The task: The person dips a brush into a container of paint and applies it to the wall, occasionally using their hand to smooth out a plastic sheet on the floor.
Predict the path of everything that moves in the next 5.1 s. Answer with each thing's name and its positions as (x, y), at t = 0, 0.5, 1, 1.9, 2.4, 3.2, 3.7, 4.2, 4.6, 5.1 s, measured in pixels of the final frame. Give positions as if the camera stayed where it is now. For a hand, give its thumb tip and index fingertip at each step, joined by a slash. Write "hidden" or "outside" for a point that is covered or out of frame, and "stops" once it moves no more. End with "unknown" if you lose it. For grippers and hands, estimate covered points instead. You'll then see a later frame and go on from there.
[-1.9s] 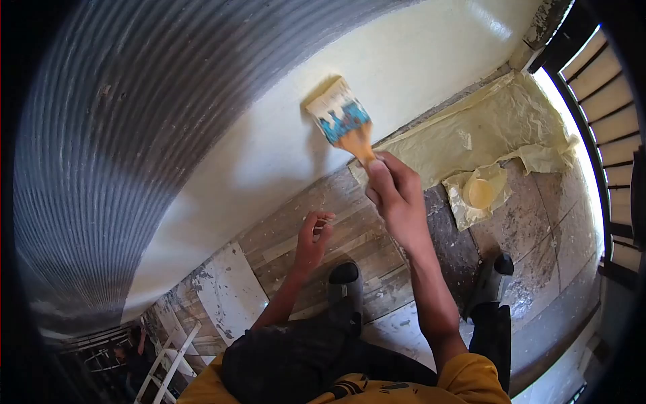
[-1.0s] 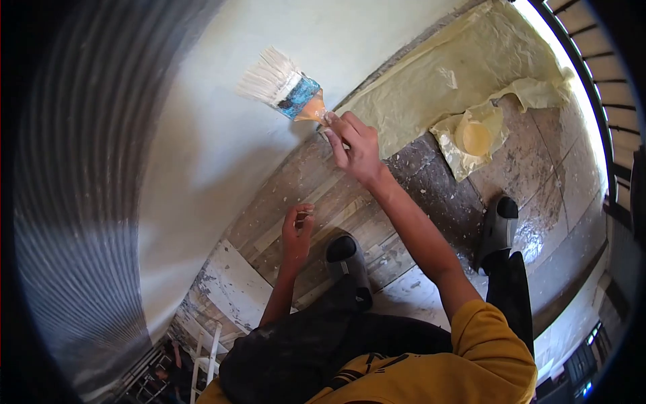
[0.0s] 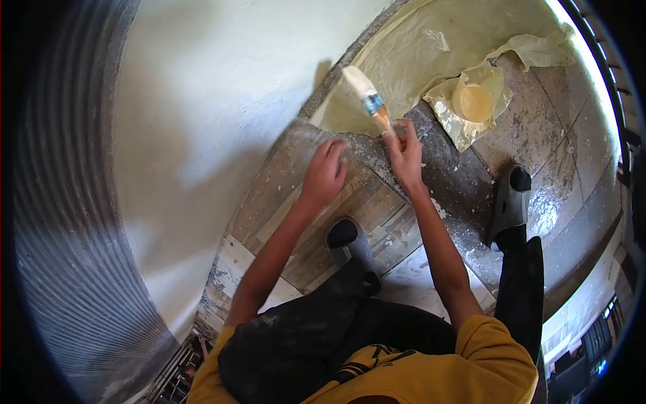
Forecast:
paintbrush with wooden handle and blue band: (374, 105) (368, 82) (351, 91) (323, 86) (300, 84) (353, 77) (322, 63) (381, 84) (391, 51) (340, 11)
left hand: (344, 161)/(346, 144) (361, 123)/(351, 98) (348, 120)/(334, 100) (343, 128)/(331, 108) (302, 187)/(291, 174) (277, 220)/(272, 211) (279, 227)/(276, 218) (290, 222)/(288, 213) (299, 220)/(297, 211) (298, 223)/(297, 215)
right hand: (386, 133)/(391, 124) (384, 103)/(382, 107) (368, 107)/(368, 113) (340, 100)/(342, 105) (327, 93)/(335, 105) (383, 120)/(386, 105) (350, 92)/(341, 77) (394, 108)/(397, 96) (401, 64)/(402, 67) (378, 38)/(378, 54)

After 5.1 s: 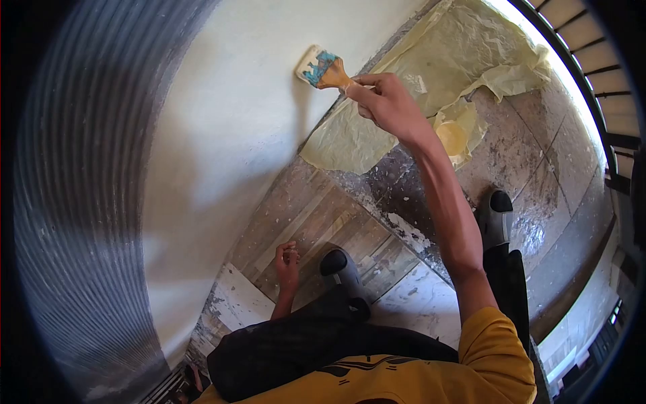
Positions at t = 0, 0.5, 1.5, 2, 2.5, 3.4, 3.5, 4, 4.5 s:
paintbrush with wooden handle and blue band: (325, 72) (325, 96) (365, 130) (301, 111) (232, 122) (308, 125) (320, 130) (241, 140) (292, 138)
right hand: (353, 93)/(354, 105) (352, 127)/(353, 109) (373, 154)/(371, 156) (319, 131)/(322, 140) (266, 156)/(267, 175) (328, 146)/(332, 140) (341, 147)/(346, 141) (275, 176)/(281, 156) (314, 160)/(316, 155)

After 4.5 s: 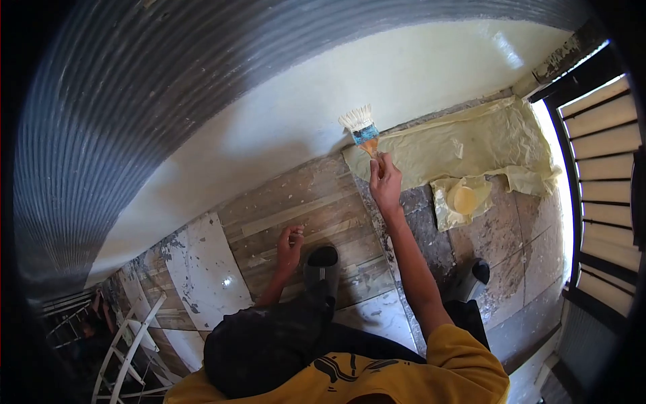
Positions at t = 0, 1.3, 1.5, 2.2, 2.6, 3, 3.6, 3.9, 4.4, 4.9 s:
paintbrush with wooden handle and blue band: (365, 135) (352, 121) (351, 108) (365, 137) (342, 116) (356, 142) (371, 168) (381, 144) (422, 121) (441, 134)
left hand: (300, 236)/(301, 229) (297, 237)/(298, 232) (302, 237)/(303, 231) (301, 233)/(302, 228) (298, 235)/(299, 231) (294, 234)/(295, 228) (296, 236)/(297, 229) (301, 233)/(302, 230) (269, 198)/(272, 194) (319, 260)/(302, 232)
right hand: (373, 162)/(376, 159) (368, 143)/(359, 149) (373, 140)/(361, 145) (375, 177)/(384, 161) (349, 152)/(352, 144) (363, 165)/(364, 159) (380, 189)/(381, 188) (390, 159)/(387, 160) (465, 152)/(455, 134) (471, 165)/(470, 149)

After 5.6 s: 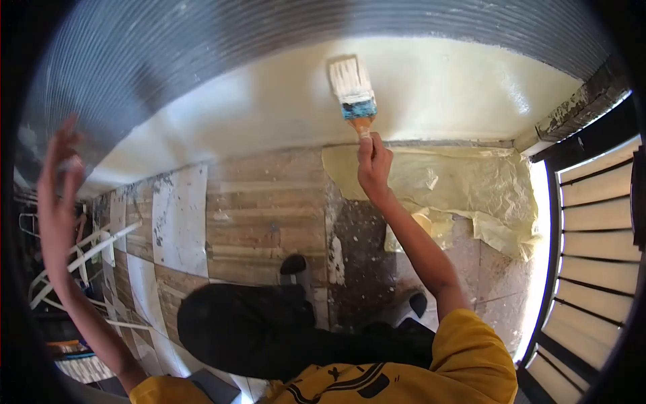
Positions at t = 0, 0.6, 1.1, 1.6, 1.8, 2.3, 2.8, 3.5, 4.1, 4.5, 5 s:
paintbrush with wooden handle and blue band: (358, 108) (368, 139) (379, 163) (412, 148) (399, 152) (382, 152) (398, 119) (369, 154) (366, 119) (354, 127) (351, 142)
left hand: (79, 165)/(72, 129) (221, 211)/(229, 181) (246, 233)/(253, 214) (260, 235)/(266, 216) (257, 240)/(262, 223) (265, 242)/(271, 224) (265, 247)/(269, 231) (272, 253)/(278, 240) (188, 204)/(190, 200) (213, 224)/(214, 217) (214, 226)/(219, 220)
right hand: (364, 137)/(360, 142) (372, 157)/(372, 164) (378, 180)/(376, 186) (416, 158)/(407, 162) (403, 167)/(395, 170) (387, 159)/(378, 165) (406, 144)/(387, 149) (375, 163)/(366, 166) (376, 147)/(362, 155) (345, 155)/(352, 152) (351, 161)/(356, 160)

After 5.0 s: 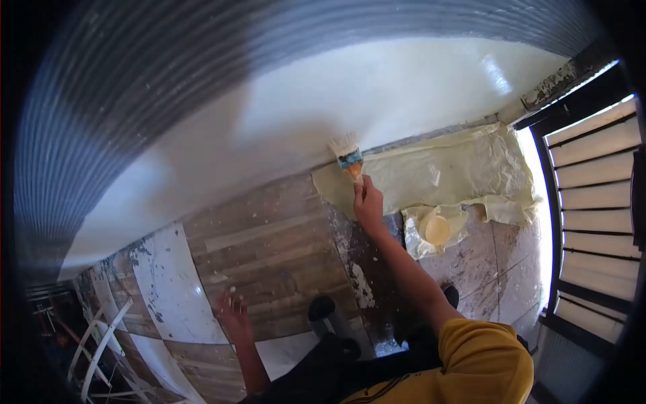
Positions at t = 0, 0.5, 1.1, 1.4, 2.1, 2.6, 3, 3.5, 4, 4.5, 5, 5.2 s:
paintbrush with wooden handle and blue band: (350, 161) (375, 177) (360, 182) (352, 178) (355, 180) (338, 169) (318, 156) (416, 229) (467, 242) (453, 230) (448, 234) (448, 234)
left hand: (222, 299)/(222, 289) (324, 247)/(326, 229) (338, 201)/(343, 181) (335, 201)/(338, 180) (335, 196)/(335, 175) (331, 202)/(325, 182) (331, 213)/(323, 190) (325, 237)/(328, 216) (403, 244)/(398, 223) (425, 228)/(415, 222) (428, 232)/(424, 229) (422, 232)/(419, 230)
right hand: (357, 183)/(360, 180) (380, 199)/(372, 202) (373, 196)/(368, 208) (361, 192)/(359, 201) (367, 195)/(356, 201) (345, 180)/(342, 188) (332, 172)/(325, 183) (447, 257)/(447, 246) (484, 255)/(485, 251) (463, 231)/(463, 231) stops

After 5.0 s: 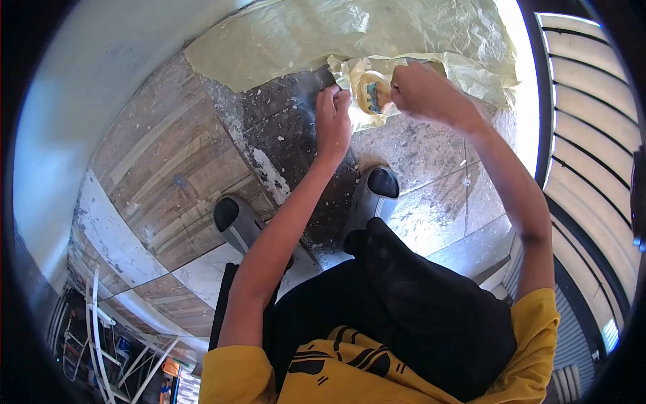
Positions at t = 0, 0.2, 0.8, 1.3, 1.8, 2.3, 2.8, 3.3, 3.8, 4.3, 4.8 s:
paintbrush with wooden handle and blue band: (376, 96) (378, 96) (414, 123) (234, 36) (92, 46) (106, 43) (185, 68) (236, 33) (202, 44) (155, 21) (136, 40)
left hand: (345, 94)/(342, 91) (336, 95)/(335, 92) (283, 104)/(288, 95) (215, 91)/(207, 80) (180, 182)/(174, 172) (146, 220)/(141, 208) (189, 195)/(185, 181) (236, 61)/(222, 41) (227, 61)/(209, 46) (199, 138)/(179, 117) (199, 249)/(184, 238)
right hand: (397, 87)/(405, 90) (406, 93)/(413, 97) (445, 139)/(438, 144) (276, 61)/(269, 53) (122, 72)/(112, 50) (126, 72)/(122, 59) (209, 82)/(211, 77) (256, 45)/(256, 51) (222, 50)/(222, 56) (173, 32)/(180, 35) (170, 69)/(175, 72)

